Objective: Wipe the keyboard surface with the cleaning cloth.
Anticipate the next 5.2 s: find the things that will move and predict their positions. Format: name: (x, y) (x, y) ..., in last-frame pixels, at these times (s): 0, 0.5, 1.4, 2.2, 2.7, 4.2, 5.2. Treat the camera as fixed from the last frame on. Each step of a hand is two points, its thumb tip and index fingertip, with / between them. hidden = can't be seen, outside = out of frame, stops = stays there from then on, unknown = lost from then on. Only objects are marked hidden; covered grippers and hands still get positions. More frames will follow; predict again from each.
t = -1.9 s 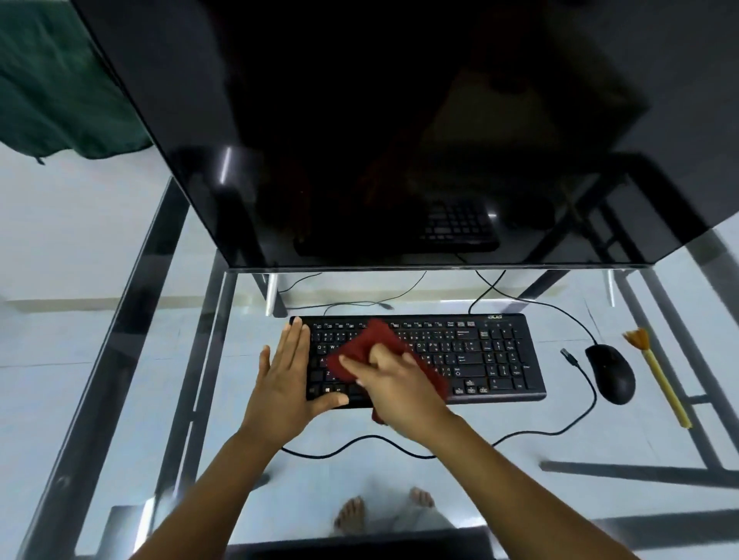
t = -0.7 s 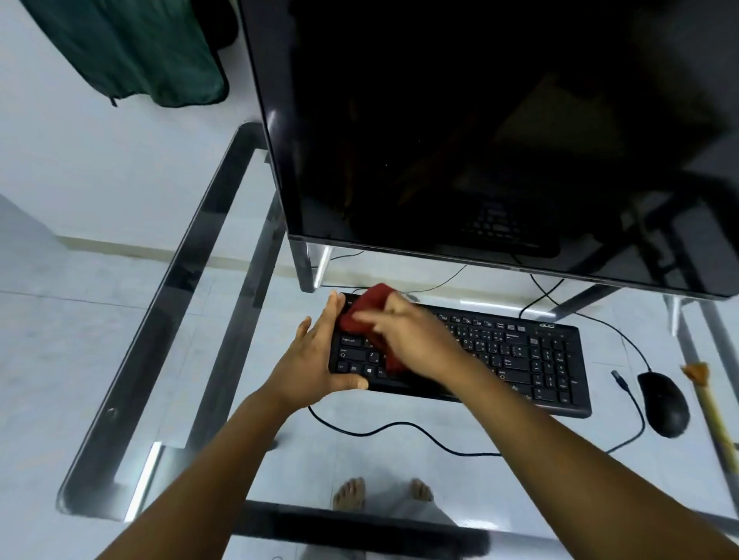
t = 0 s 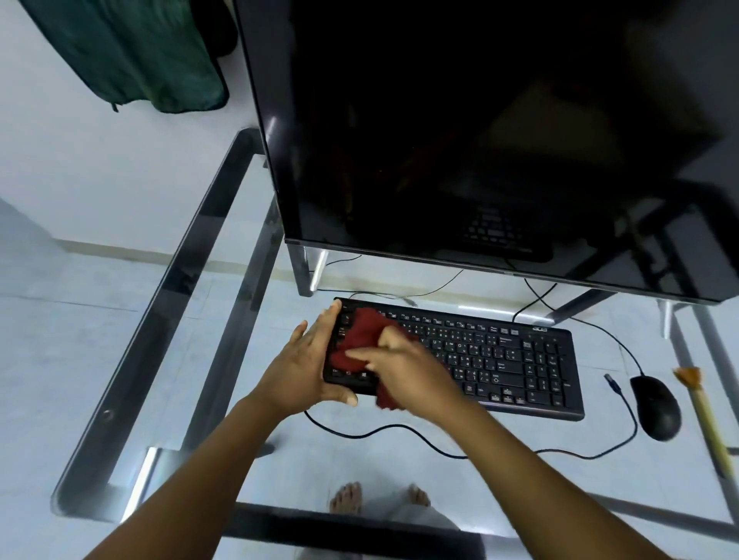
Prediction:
red cleaning cloth: (367, 337) (428, 360) (400, 310) (436, 345) (522, 347) (510, 390) outside
left hand: (367, 402)/(336, 299) (367, 406)/(340, 302) (371, 392)/(341, 297) (433, 356)/(412, 306) (484, 380)/(463, 323) (510, 370)/(486, 325) outside
right hand: (371, 368)/(353, 351) (412, 396)/(389, 389) (374, 346)/(360, 306) (437, 373)/(416, 348) (542, 346)/(533, 319) (545, 347)/(544, 311) outside

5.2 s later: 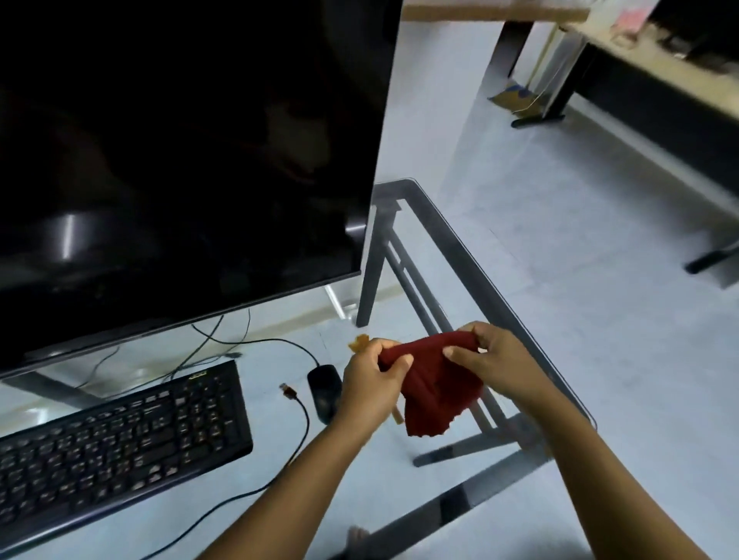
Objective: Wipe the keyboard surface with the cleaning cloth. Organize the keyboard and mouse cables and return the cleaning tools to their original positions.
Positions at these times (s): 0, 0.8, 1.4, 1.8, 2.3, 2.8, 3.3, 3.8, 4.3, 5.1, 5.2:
black keyboard: (98, 456) (98, 456) outside outside (21, 407) (45, 396) (66, 396) stops
black wired mouse: (326, 390) (326, 390) (326, 390) (326, 390) (326, 390) (326, 390) (322, 376) (318, 362) (309, 323) (306, 313) (304, 310)
left hand: (406, 351)/(405, 350) (338, 350)/(322, 317) outside outside outside outside (27, 445)/outside (170, 398)/(158, 367) (180, 400)/(162, 371) (178, 397)/(161, 367) (173, 400)/(159, 369)
right hand: (446, 348)/(452, 347) (371, 339)/(366, 316) (193, 456)/(226, 381) (210, 453)/(237, 395) (199, 394)/(228, 355) (196, 375)/(224, 338) (288, 379)/(300, 351) (314, 367)/(314, 353) (300, 329)/(308, 309) (307, 333)/(309, 305) (297, 349)/(296, 320)

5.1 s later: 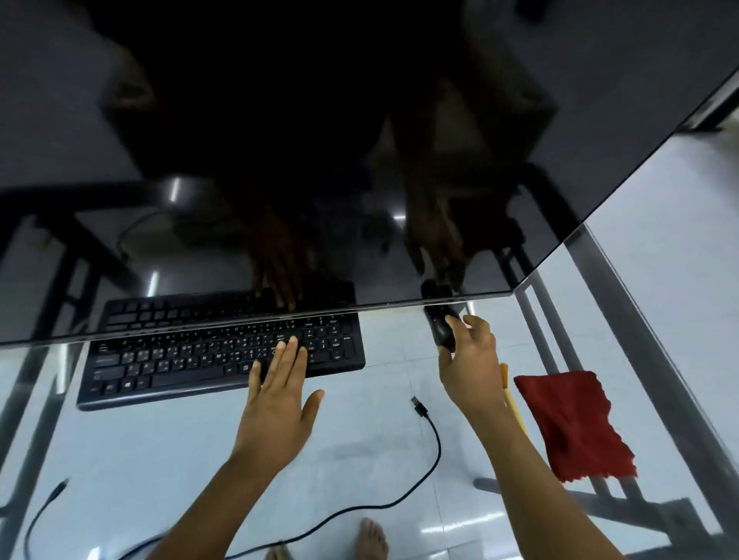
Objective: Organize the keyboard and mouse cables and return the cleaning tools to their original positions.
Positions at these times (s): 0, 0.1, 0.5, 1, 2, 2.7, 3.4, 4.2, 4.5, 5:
black USB cable: (312, 530) (312, 530) (312, 530) (272, 522) (120, 97) (7, 237) (67, 282) outside (27, 281) (102, 284)
left hand: (319, 388)/(300, 349) (315, 390)/(298, 351) (175, 442)/(154, 405) (23, 504)/(24, 512) unknown
right hand: (445, 349)/(452, 319) (434, 364)/(437, 333) (277, 418)/(269, 382) (98, 477)/(88, 444) outside unknown

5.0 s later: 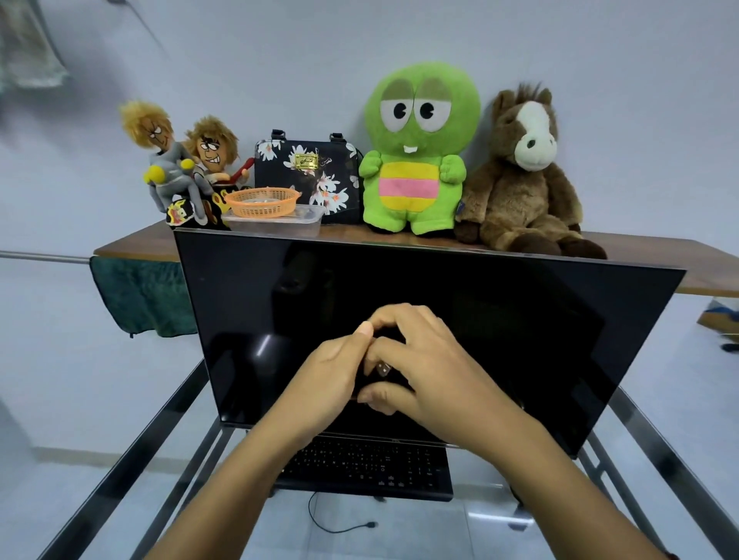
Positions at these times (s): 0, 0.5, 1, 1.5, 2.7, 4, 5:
black USB cable: (379, 372) (400, 386) (454, 419) (492, 485) (484, 475) stops
small yellow brush: outside outside outside outside outside outside (698, 437)
left hand: (374, 320)/(389, 378) (381, 340)/(388, 361) (430, 404)/(445, 409) (477, 472)/(486, 470) (469, 499)/(469, 476) (551, 519)/(537, 501) (689, 422)/(676, 429)
right hand: (359, 394)/(372, 373) (385, 357)/(394, 348) (445, 424)/(447, 412) (507, 486)/(500, 484) (475, 522)/(482, 490) (658, 554)/(659, 535) outside

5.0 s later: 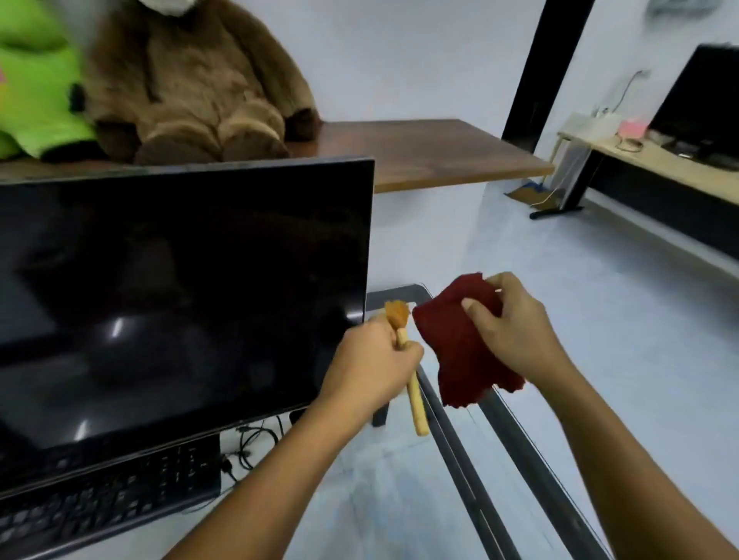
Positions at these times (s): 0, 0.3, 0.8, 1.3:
red cleaning cloth: (464, 339) (480, 128) (406, 155) (396, 145)
small yellow brush: (409, 367) (404, 130) (356, 147) (366, 162)
left hand: (410, 346)/(396, 361) (399, 99)/(390, 135) (334, 133)/(336, 155) (358, 144)/(346, 163)
right hand: (466, 298)/(477, 286) (473, 61)/(492, 45) (416, 130)/(435, 122) (375, 140)/(374, 135)

